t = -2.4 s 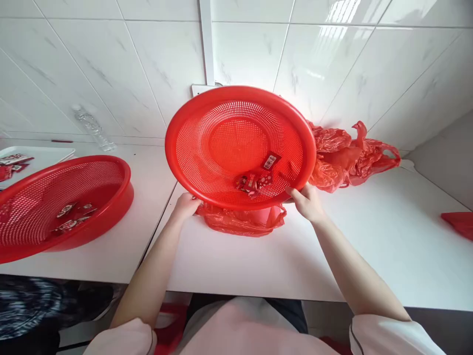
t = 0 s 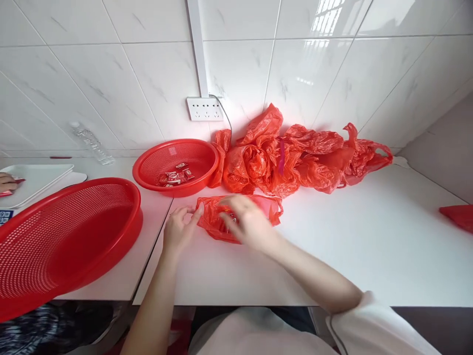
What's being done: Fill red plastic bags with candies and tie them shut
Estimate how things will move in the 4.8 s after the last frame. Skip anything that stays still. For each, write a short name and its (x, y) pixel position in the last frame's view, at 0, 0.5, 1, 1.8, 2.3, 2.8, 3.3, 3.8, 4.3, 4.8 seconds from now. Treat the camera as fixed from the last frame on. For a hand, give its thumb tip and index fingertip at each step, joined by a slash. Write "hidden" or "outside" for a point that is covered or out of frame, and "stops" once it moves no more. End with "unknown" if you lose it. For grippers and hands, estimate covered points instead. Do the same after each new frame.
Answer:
red plastic bag: (235, 217) (249, 199) (258, 222) (250, 227) (251, 218) (252, 216) (298, 222) (444, 186) stops
left hand: (198, 211)/(197, 213) (199, 179)/(201, 167) (256, 178)/(255, 188) (251, 198)/(255, 199) (225, 204)/(231, 189) (210, 200)/(217, 200) (205, 203)/(207, 206) (213, 207)/(215, 212) (215, 211)/(217, 215) (214, 211)/(211, 203)
right hand: (225, 216)/(220, 206) (295, 173)/(296, 175) (259, 183)/(245, 177) (260, 184)/(245, 176) (274, 188)/(269, 185) (264, 206)/(260, 191) (305, 231)/(290, 219) (360, 181)/(362, 183) (269, 176)/(269, 167) (215, 171)/(215, 176)

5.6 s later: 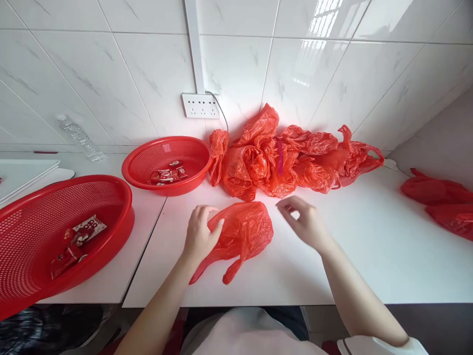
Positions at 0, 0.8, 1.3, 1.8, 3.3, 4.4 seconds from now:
red plastic colander basket: (166, 165) (166, 165) (166, 165) (166, 165) (216, 142) (243, 149)
red plastic bag: (240, 233) (237, 236) (240, 222) (227, 227) (231, 220) (231, 220)
left hand: (219, 220)/(219, 214) (219, 239)/(215, 242) (215, 232)/(228, 228) (217, 218)/(224, 214) (178, 223)/(163, 212) (205, 196)/(205, 195)
right hand: (283, 210)/(279, 210) (257, 225)/(266, 231) (252, 227)/(238, 214) (249, 226)/(244, 221) (252, 189)/(250, 185) (291, 190)/(289, 193)

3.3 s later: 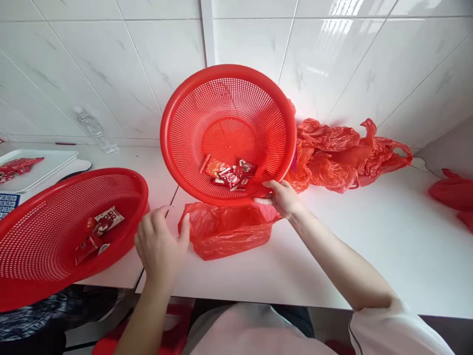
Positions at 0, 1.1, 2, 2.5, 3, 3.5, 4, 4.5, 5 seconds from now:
red plastic colander basket: (68, 233) (68, 233) (103, 200) (144, 177) (177, 159) (182, 159) stops
red plastic colander basket: (228, 135) (256, 143) (284, 95) (156, 174) (53, 237) (65, 238) stops
red plastic bag: (231, 230) (231, 230) (231, 230) (231, 230) (231, 230) (242, 218) (263, 205) (253, 221) (253, 228)
left hand: (188, 216)/(173, 205) (214, 190)/(214, 189) (170, 197)/(166, 194) unknown
right hand: (263, 185)/(262, 181) (306, 188)/(303, 190) (310, 171)/(306, 168) unknown

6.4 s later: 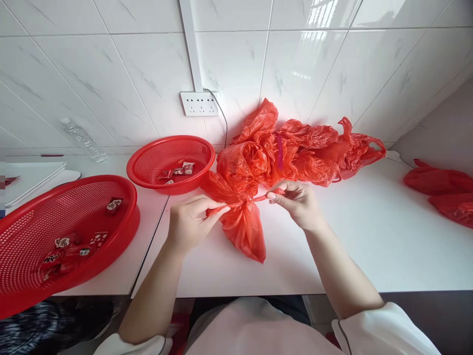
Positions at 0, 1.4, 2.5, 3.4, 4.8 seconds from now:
red plastic bag: (243, 223) (397, 204) (427, 196) stops
red plastic bag: (216, 185) (231, 214) (219, 200) (225, 210) (238, 223)
left hand: (225, 209)/(222, 210) (226, 201)/(227, 192) (213, 222)/(211, 228) (215, 202)/(218, 208) (215, 221)/(226, 219)
right hand: (268, 196)/(275, 200) (395, 194)/(391, 189) (239, 203)/(238, 205) (235, 209)/(226, 214) (257, 220)/(252, 218)

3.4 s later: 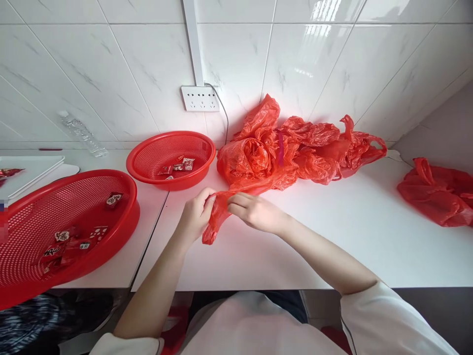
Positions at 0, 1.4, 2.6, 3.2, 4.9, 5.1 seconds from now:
red plastic colander basket: (171, 160) (171, 160) (170, 158) (210, 138) (270, 92) (289, 90)
red plastic colander basket: (63, 234) (63, 234) (63, 234) (63, 234) (52, 241) (56, 235)
red plastic bag: (225, 205) (238, 219) (223, 213) stops
left hand: (215, 197)/(218, 203) (215, 217)/(226, 215) (187, 183)/(187, 175) (203, 193)/(214, 189) (161, 216)/(142, 206) (161, 211)/(141, 204)
right hand: (235, 205)/(226, 210) (256, 217)/(251, 214) (241, 215)/(233, 206) (241, 178)/(238, 177) (293, 174)/(294, 167) (299, 165)/(302, 156)

